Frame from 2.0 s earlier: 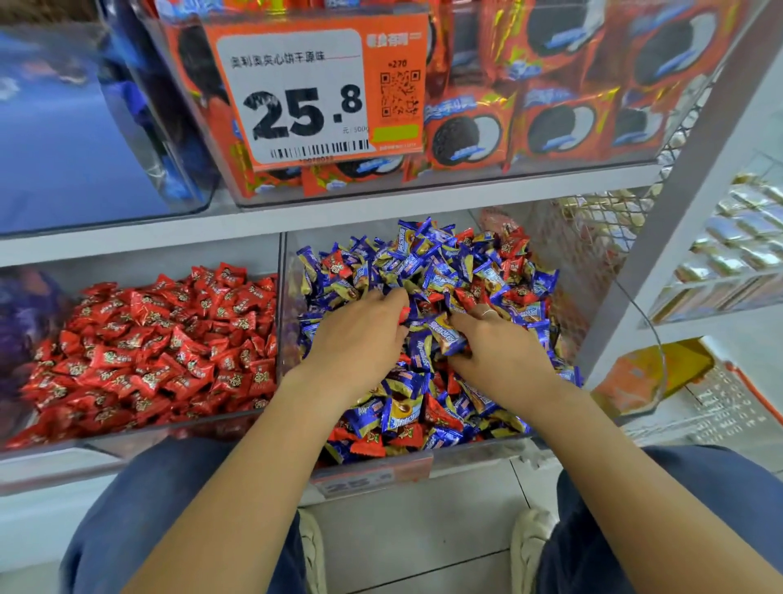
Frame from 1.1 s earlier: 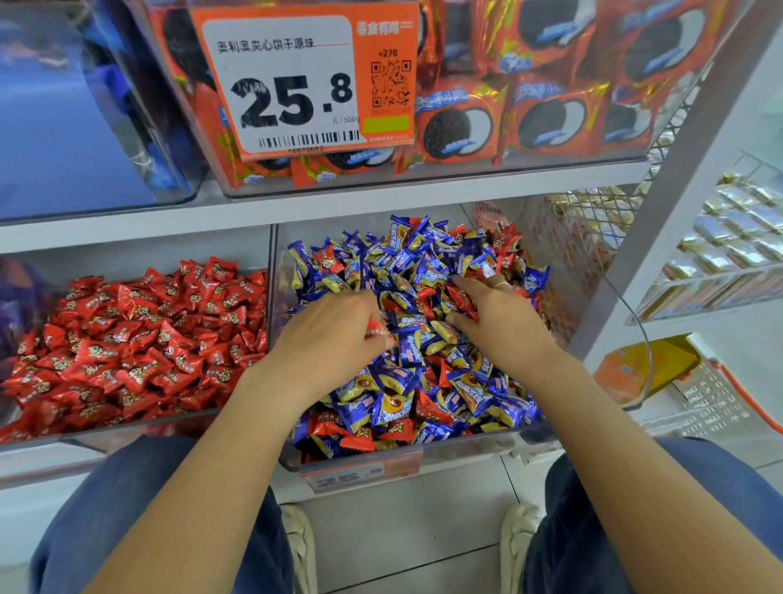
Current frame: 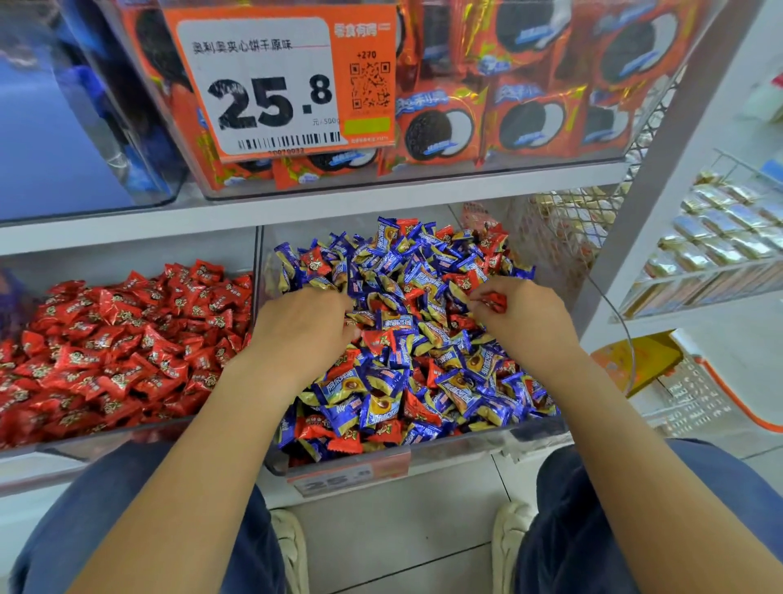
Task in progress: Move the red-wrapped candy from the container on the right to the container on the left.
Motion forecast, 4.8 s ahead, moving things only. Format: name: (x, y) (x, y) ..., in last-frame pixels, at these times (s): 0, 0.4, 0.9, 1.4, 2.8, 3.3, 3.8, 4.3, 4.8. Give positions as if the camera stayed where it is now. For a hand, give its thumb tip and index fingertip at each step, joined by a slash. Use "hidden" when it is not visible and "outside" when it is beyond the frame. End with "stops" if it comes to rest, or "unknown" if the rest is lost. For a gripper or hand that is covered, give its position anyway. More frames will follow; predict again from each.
handful of red-wrapped candies: (344, 312) (352, 329) (347, 321) (357, 360) (408, 268) (330, 285) (214, 311) (76, 329) hidden
handful of red-wrapped candies: (492, 300) (397, 352) (473, 326) (443, 366) (503, 296) (494, 289) (405, 310) (166, 321) hidden
left hand: (366, 316)/(352, 294) (374, 328)/(339, 315) (364, 307)/(376, 291) (372, 354)/(338, 348) (418, 263)/(425, 262) (415, 274)/(414, 273) (227, 306)/(230, 324) (90, 314)/(109, 315) (148, 318)/(167, 307)
right hand: (472, 297)/(468, 295) (363, 361)/(368, 335) (453, 342)/(460, 337) (422, 374)/(414, 337) (517, 297)/(503, 283) (504, 294)/(510, 303) (395, 317)/(380, 334) (135, 317)/(153, 301) (435, 291)/(427, 301)

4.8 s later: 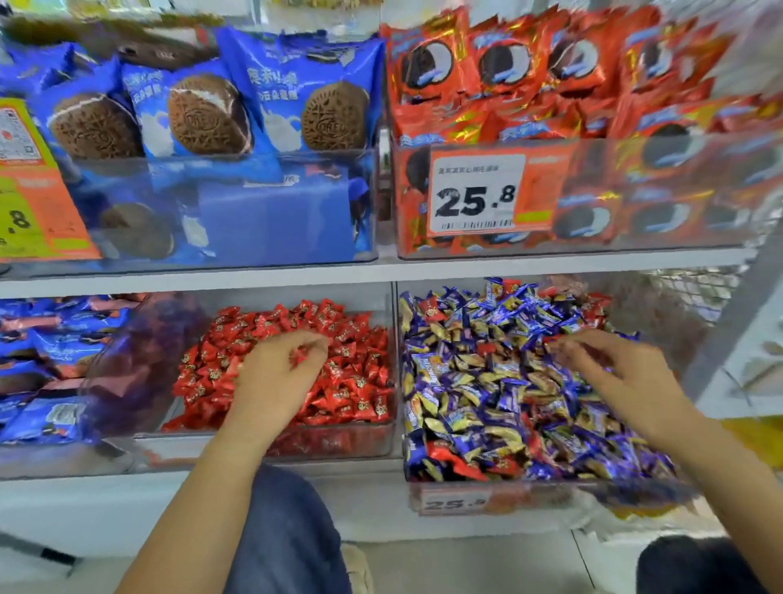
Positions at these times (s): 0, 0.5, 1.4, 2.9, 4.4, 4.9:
handful of red-wrapped candies: hidden hidden (513, 305) (476, 407) hidden (470, 401)
handful of red-wrapped candies: hidden hidden (587, 377) (563, 390) (585, 382) (541, 426)
left hand: (321, 342)/(332, 334) (563, 334)/(564, 332) (531, 311)/(524, 293) (511, 428)/(509, 433) unknown
right hand: (558, 345)/(546, 353) (618, 373)/(620, 358) (597, 381)/(595, 357) (551, 392)/(569, 385) (546, 375)/(570, 392) (533, 433)/(523, 423)

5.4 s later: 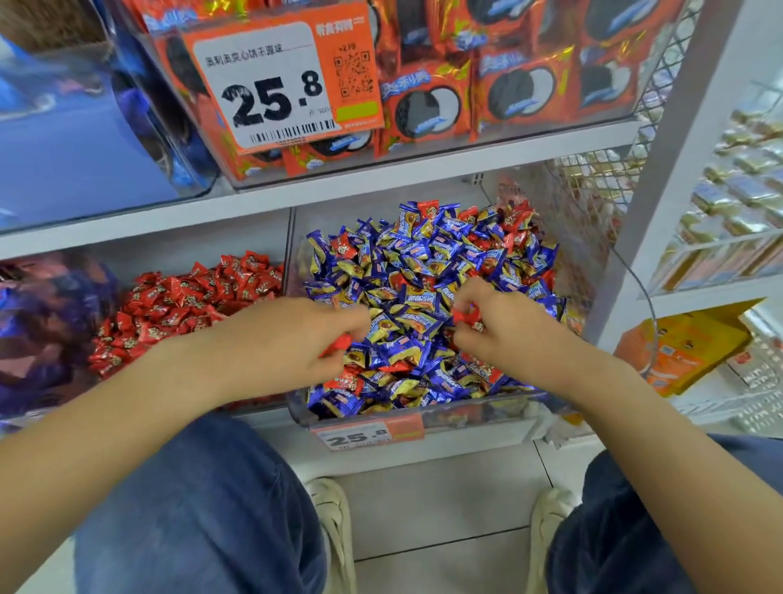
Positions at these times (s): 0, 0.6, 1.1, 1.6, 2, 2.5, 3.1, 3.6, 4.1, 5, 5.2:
handful of red-wrapped candies: (339, 344) (330, 334) (322, 325) (177, 311) hidden hidden hidden hidden hidden hidden hidden
handful of red-wrapped candies: (466, 316) (403, 362) (444, 311) (244, 277) hidden hidden hidden hidden hidden hidden hidden
handful of red-wrapped candies: hidden hidden hidden hidden hidden hidden hidden hidden (346, 322) (402, 286) (408, 266)
left hand: (351, 345)/(365, 337) (365, 371)/(362, 349) (348, 326)/(354, 308) (190, 289)/(192, 294) (136, 277)/(167, 282) (255, 291)/(273, 285) (384, 330)/(395, 306) (352, 374)/(399, 353) (361, 331)/(360, 322) (411, 273)/(397, 276) (409, 256)/(398, 261)
right hand: (452, 327)/(457, 316) (396, 372)/(392, 361) (416, 314)/(416, 312) (216, 275)/(224, 273) (252, 284)/(248, 277) (467, 319)/(459, 317) (474, 303)/(454, 310) (454, 338)/(410, 316) (407, 366)/(401, 363) (502, 260)/(506, 262) (489, 246)/(499, 247)

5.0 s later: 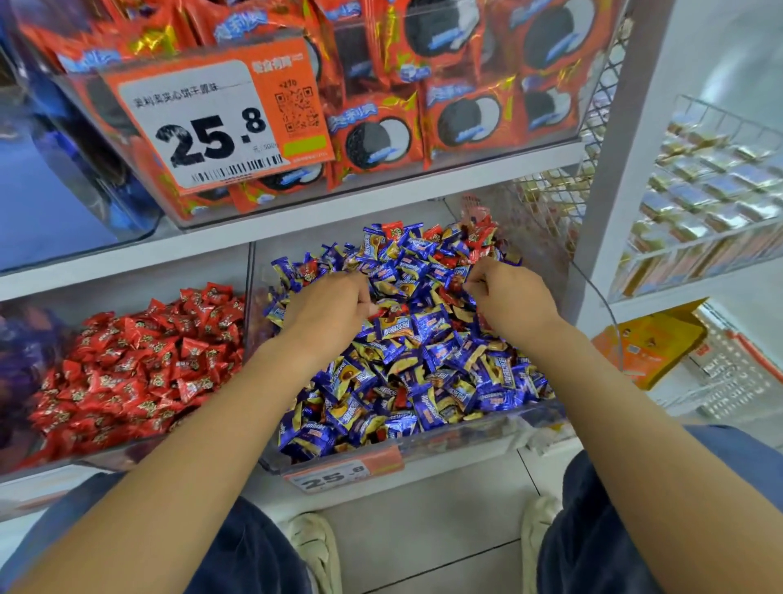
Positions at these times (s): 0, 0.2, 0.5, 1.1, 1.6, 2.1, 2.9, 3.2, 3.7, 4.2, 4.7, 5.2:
handful of red-wrapped candies: (371, 311) (375, 291) (370, 307) (404, 307) (409, 312) (415, 317) (352, 314) (365, 321) (421, 319) (416, 325) (432, 362) (412, 355)
handful of red-wrapped candies: hidden hidden (451, 298) (472, 289) (496, 287) (481, 236) (516, 307) (501, 303) (484, 304) (462, 327) (513, 325) (501, 359)
left hand: (379, 297)/(365, 301) (375, 281)/(364, 286) (373, 292)/(360, 299) (385, 280)/(397, 282) (418, 310)/(417, 294) (412, 316)/(405, 313) (361, 308)/(362, 280) (362, 298)/(360, 298) (436, 316)/(435, 309) (445, 330)/(426, 321) (451, 362)/(434, 352) (437, 356)/(417, 343)
right hand: (468, 277)/(473, 278) (455, 264)/(465, 263) (430, 296)/(452, 296) (453, 288)/(471, 277) (485, 293)/(493, 286) (472, 260)/(487, 202) (499, 322)/(462, 268) (472, 314)/(462, 275) (471, 307)/(460, 300) (439, 340)/(437, 317) (514, 332)/(514, 337) (508, 367)/(515, 370)

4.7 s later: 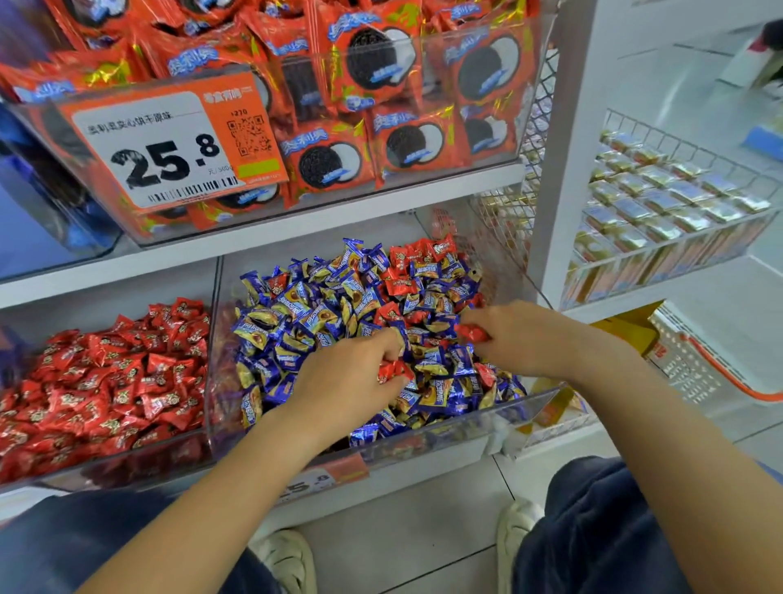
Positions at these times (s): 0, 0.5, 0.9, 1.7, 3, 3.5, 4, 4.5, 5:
handful of red-wrapped candies: (394, 370) (374, 363) (270, 345) (36, 395) hidden hidden hidden hidden hidden
handful of red-wrapped candies: (471, 332) (462, 365) (421, 311) hidden hidden hidden hidden hidden hidden
handful of red-wrapped candies: hidden hidden hidden hidden hidden (425, 309) (324, 345) (331, 337) (274, 317)
left hand: (413, 369)/(396, 360) (399, 364)/(379, 352) (307, 345)/(278, 345) (56, 366)/(59, 381) (440, 284)/(422, 245) (439, 331)/(427, 324) (359, 344)/(363, 343) (355, 350)/(361, 318) (289, 313)/(289, 311)
right hand: (471, 339)/(472, 344) (469, 373)/(476, 376) (390, 313)/(393, 330) (132, 328)/(134, 324) (436, 317)/(452, 292) (434, 329)/(440, 317) (436, 342)/(436, 317) (403, 342)/(379, 317) (427, 298)/(427, 269)

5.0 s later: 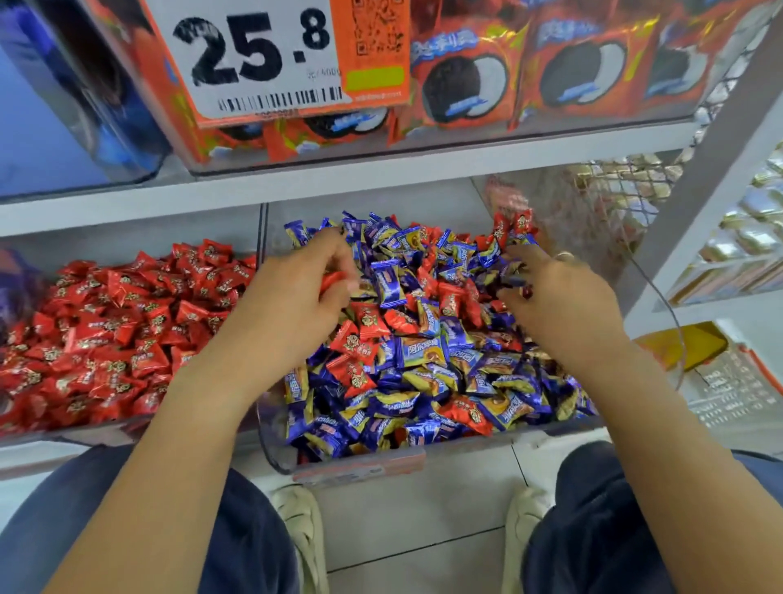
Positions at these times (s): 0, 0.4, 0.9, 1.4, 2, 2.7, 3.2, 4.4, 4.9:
handful of red-wrapped candies: (334, 282) (390, 319) (342, 274) (353, 330) (369, 347) (358, 339) (368, 324) (399, 238) (431, 278)
handful of red-wrapped candies: hidden hidden (452, 321) (503, 301) (488, 288) (473, 303) (470, 303) (479, 290) (455, 295)
left hand: (351, 278)/(354, 276) (409, 319)/(396, 288) (373, 265)/(358, 271) (391, 349)/(380, 318) (390, 364)/(369, 342) (380, 332)/(399, 331) (386, 325)/(395, 322) (407, 230)/(384, 251) (437, 286)/(408, 290)
right hand: (504, 279)/(506, 244) (404, 334)/(401, 301) (432, 327)/(427, 303) (518, 267)/(505, 289) (465, 283)/(478, 292) (466, 307)/(461, 280) (463, 309)/(457, 270) (458, 297)/(477, 284) (456, 298)/(443, 279)

